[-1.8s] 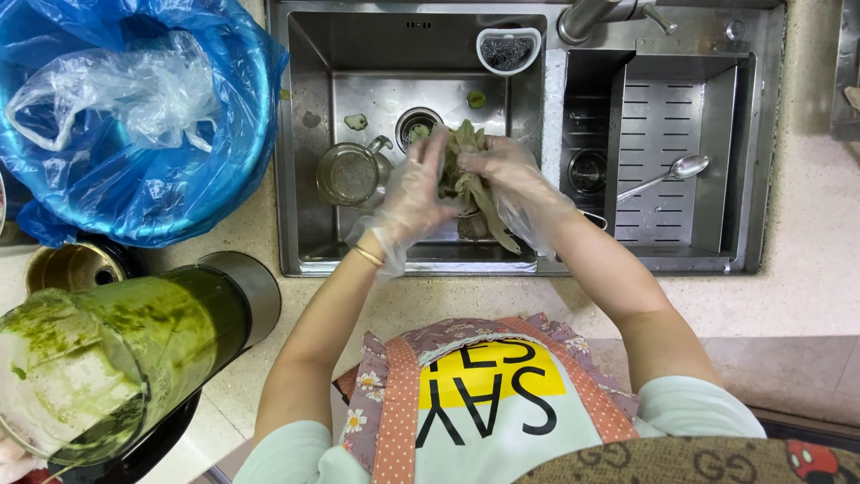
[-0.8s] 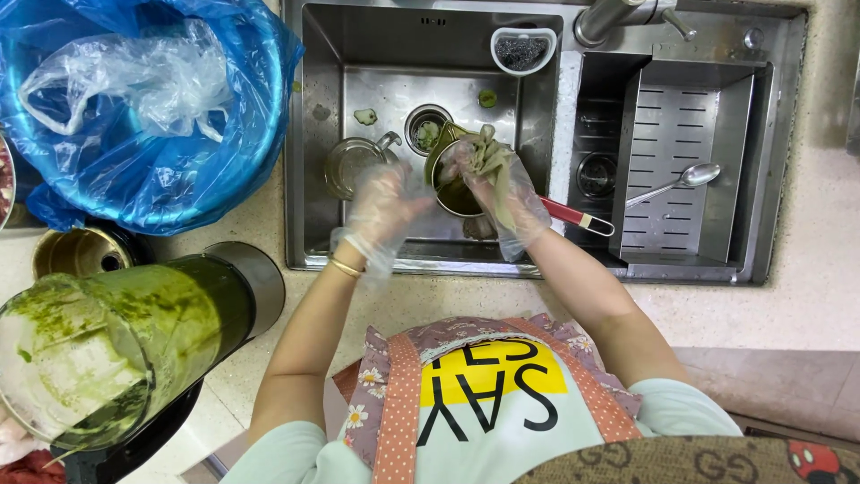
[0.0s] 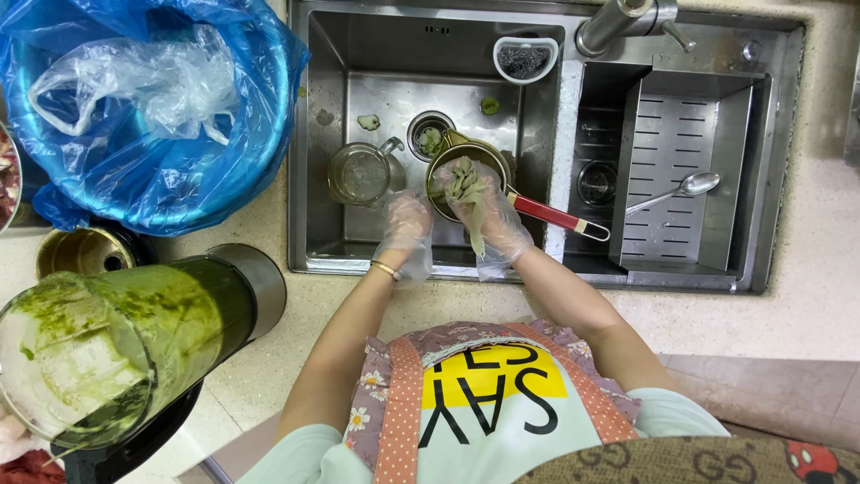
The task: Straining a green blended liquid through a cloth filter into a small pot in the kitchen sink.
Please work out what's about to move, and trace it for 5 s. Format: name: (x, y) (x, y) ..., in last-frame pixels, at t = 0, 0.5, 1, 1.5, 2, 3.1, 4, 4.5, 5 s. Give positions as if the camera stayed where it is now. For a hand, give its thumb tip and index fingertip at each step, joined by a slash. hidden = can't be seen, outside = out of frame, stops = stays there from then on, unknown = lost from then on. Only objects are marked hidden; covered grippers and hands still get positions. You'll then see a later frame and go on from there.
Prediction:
green-stained filter cloth: (466, 191) (451, 205) (516, 156) (512, 152) (507, 154) (506, 152) (500, 169) (499, 155) (501, 148)
left hand: (425, 202)/(420, 205) (420, 186)/(428, 182) (444, 201)/(432, 150) (484, 219)/(466, 145) (486, 205)/(470, 171) (475, 191)/(463, 181) (476, 205)/(480, 169) (490, 197)/(471, 168) (449, 171)/(489, 162)
right hand: (454, 202)/(453, 184) (442, 201)/(431, 168) (469, 153)/(465, 154) (478, 135)/(476, 144) (475, 142)/(491, 133) (475, 151)/(478, 141) (459, 180)/(457, 147) (459, 151)/(471, 148) (474, 149)/(484, 142)

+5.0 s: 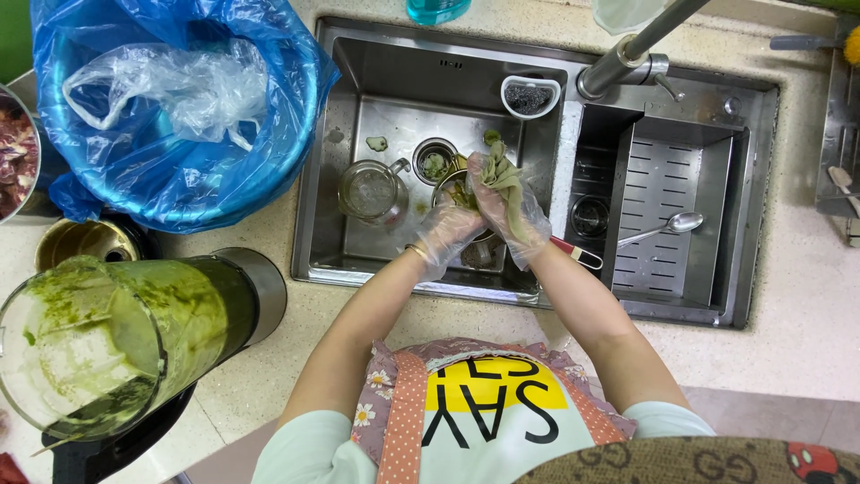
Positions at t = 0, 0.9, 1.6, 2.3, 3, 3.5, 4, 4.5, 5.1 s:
green-stained filter cloth: (501, 175) (482, 191) (516, 176) (505, 182) (497, 175) (519, 162) (506, 175) (509, 180) (466, 187)
left hand: (448, 195)/(487, 189) (483, 207)/(476, 199) (471, 201)/(466, 193) (482, 222)/(491, 226) (483, 203)/(480, 196) (470, 207)/(482, 212) (493, 214)/(479, 202) (485, 214)/(477, 213) (458, 204)/(452, 177)
right hand: (476, 173)/(486, 168) (440, 181)/(435, 179) (474, 163)/(476, 162) (464, 181)/(467, 182) (480, 176)/(483, 166) (481, 153)/(462, 171) (468, 155)/(469, 166) (487, 167)/(490, 168) (472, 190)/(475, 188)

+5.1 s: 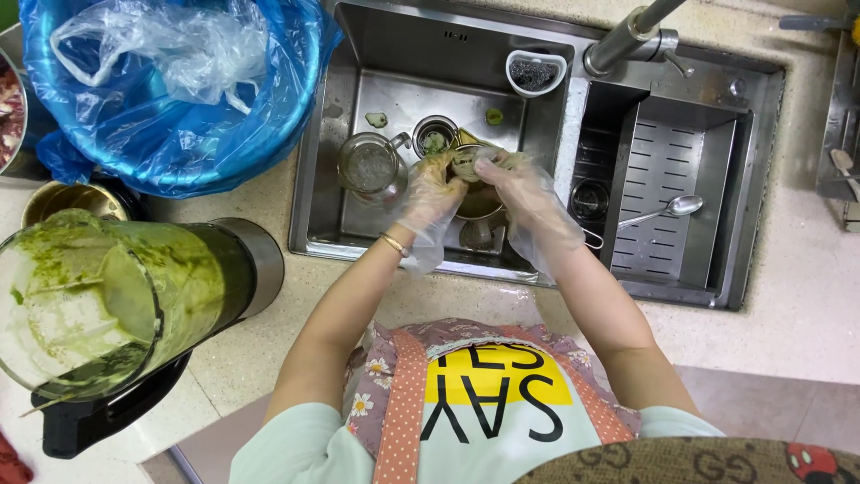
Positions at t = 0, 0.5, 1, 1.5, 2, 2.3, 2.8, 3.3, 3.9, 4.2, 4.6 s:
green-stained filter cloth: (470, 163) (474, 179) (488, 179) (464, 186) (470, 187) (462, 167) (365, 161) (358, 137) (373, 162) (363, 139) (367, 139)
left hand: (461, 180)/(455, 153) (433, 176)/(437, 169) (450, 201)/(448, 187) (395, 178)/(407, 175) (408, 197)/(415, 186) (405, 187)/(414, 148) (355, 189)/(323, 143) (331, 145)/(329, 114) (345, 163)/(338, 150) (340, 127)/(341, 112) (332, 128)/(334, 109)
right hand: (478, 164)/(480, 163) (517, 150)/(516, 154) (537, 145)/(535, 144) (517, 170)/(525, 169) (501, 167)/(506, 167) (503, 140)/(505, 138) (380, 146)/(384, 132) (382, 151)/(391, 143) (386, 144)/(390, 143) (373, 131)/(380, 132) (386, 152)/(396, 148)

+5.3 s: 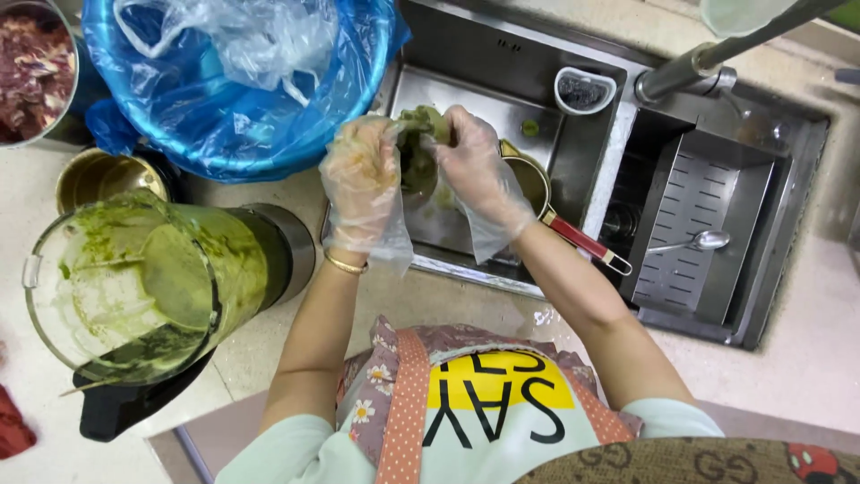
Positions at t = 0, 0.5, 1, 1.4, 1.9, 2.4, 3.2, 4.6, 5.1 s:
green-stained filter cloth: (421, 141) (416, 136) (416, 127) (420, 123) (434, 134) (543, 184) (501, 170) (510, 184) (510, 184)
glass blender jar with black handle: (168, 277) (168, 277) (168, 277) (168, 277) (168, 277) (168, 277) (168, 277) (382, 218) (481, 199)
left hand: (388, 127)/(389, 115) (377, 113)/(377, 106) (373, 121)/(373, 110) (372, 114)/(374, 102) (369, 106)/(373, 91) (503, 153)/(504, 134) (460, 164)/(437, 118) (339, 261)/(284, 261) (481, 241)/(434, 212)
right hand: (430, 134)/(446, 129) (445, 138)/(438, 130) (449, 122)/(445, 115) (460, 127)/(444, 108) (484, 111)/(473, 97) (606, 163)/(608, 153) (511, 193)/(497, 176) (443, 260)/(435, 239) (475, 267)/(465, 226)

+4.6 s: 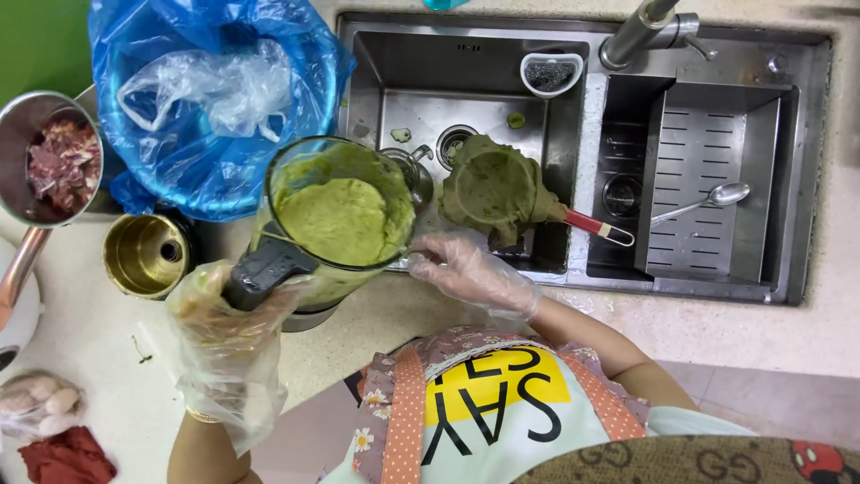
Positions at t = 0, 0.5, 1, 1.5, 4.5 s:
glass blender jar with black handle: (329, 231) (410, 205) (420, 197) (425, 198) hidden
left hand: (301, 274)/(254, 280) (416, 237)/(369, 218) (428, 232)/(388, 206) (443, 234)/(396, 206) (485, 197)/(491, 196)
right hand: (415, 265)/(408, 248) (440, 266)/(428, 230) (450, 259)/(442, 222) (451, 260)/(446, 222) (555, 297)/(522, 252)

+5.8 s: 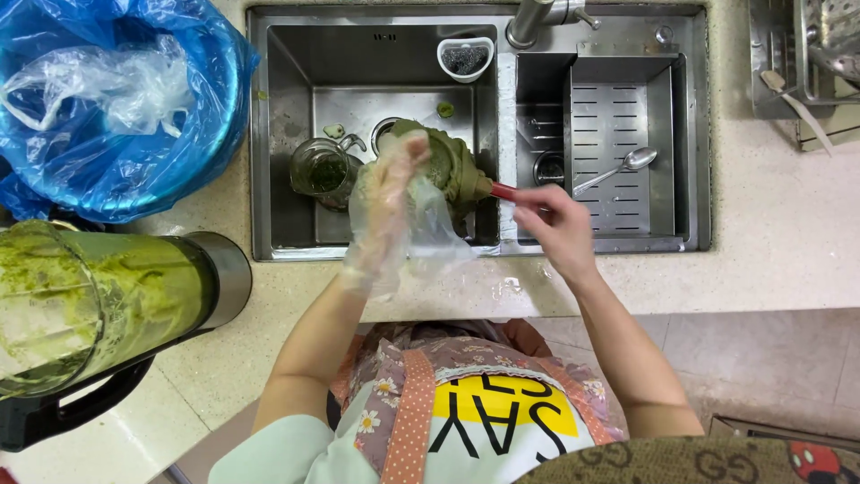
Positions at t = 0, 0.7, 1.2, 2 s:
green-stained filter cloth: (438, 167) (420, 163) (423, 161) (419, 172)
left hand: (423, 150)/(419, 133) (380, 197)/(411, 176) (385, 193)/(417, 174) (385, 199)/(425, 190)
right hand: (516, 211)/(517, 197) (452, 169)/(450, 168) (466, 177)/(465, 178) (458, 176)/(467, 165)

